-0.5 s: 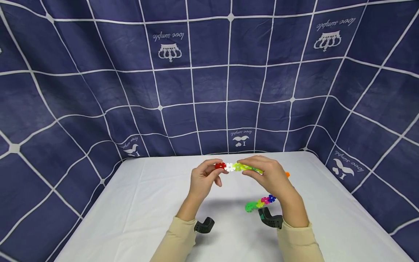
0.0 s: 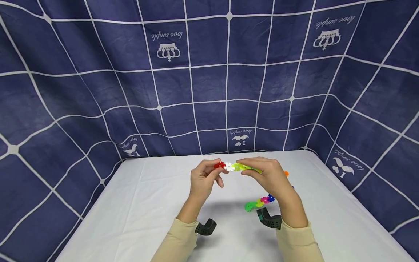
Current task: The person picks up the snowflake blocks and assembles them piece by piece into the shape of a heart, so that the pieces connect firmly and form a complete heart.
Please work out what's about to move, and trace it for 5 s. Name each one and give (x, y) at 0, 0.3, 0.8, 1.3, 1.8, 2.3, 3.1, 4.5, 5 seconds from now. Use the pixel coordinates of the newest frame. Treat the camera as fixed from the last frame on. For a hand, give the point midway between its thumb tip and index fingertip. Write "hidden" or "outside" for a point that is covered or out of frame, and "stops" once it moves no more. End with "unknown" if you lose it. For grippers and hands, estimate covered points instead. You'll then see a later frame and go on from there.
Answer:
multicolored chain of snowflake blocks: (252, 170) (251, 171) (249, 171) (249, 171) (251, 186) (244, 183) (244, 173) (235, 162) (229, 170)
left hand: (220, 168) (219, 168) (220, 169) (221, 169) (218, 166) (211, 164) (201, 159) (200, 173) (201, 185)
right hand: (238, 171) (237, 171) (236, 171) (236, 170) (236, 170) (245, 170) (246, 182) (247, 166) (243, 172)

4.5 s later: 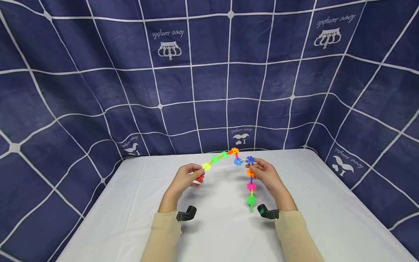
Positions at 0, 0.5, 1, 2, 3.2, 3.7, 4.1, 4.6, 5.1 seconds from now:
multicolored chain of snowflake blocks: (236, 160) (230, 169) (227, 173) (228, 174) (228, 176) (227, 176) stops
left hand: (201, 171) (202, 183) (203, 195) (205, 202) (220, 209) (220, 209) (222, 211) (224, 212) (226, 212)
right hand: (249, 164) (244, 170) (241, 175) (243, 203) (233, 206) (231, 207) (230, 207) stops

